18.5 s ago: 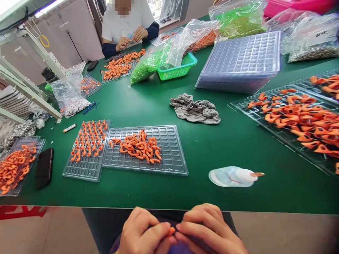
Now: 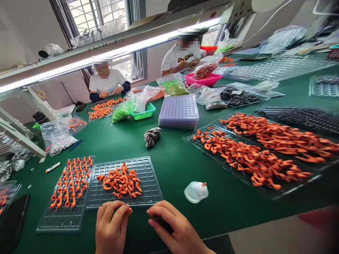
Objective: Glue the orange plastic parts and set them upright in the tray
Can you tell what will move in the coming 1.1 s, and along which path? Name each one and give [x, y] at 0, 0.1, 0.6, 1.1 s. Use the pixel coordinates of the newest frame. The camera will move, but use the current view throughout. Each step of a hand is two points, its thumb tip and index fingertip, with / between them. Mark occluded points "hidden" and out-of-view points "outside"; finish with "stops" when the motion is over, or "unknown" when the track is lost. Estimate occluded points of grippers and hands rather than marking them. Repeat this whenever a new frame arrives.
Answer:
small orange plastic part: [130, 210] [141, 218] [148, 230] [149, 232]
left hand: [126, 210]/[130, 207] [135, 216]/[139, 215] [144, 229]/[148, 229] [143, 230]/[149, 230]
right hand: [153, 218]/[148, 217] [152, 222]/[147, 215] [155, 227]/[149, 230] [156, 229]/[150, 233]

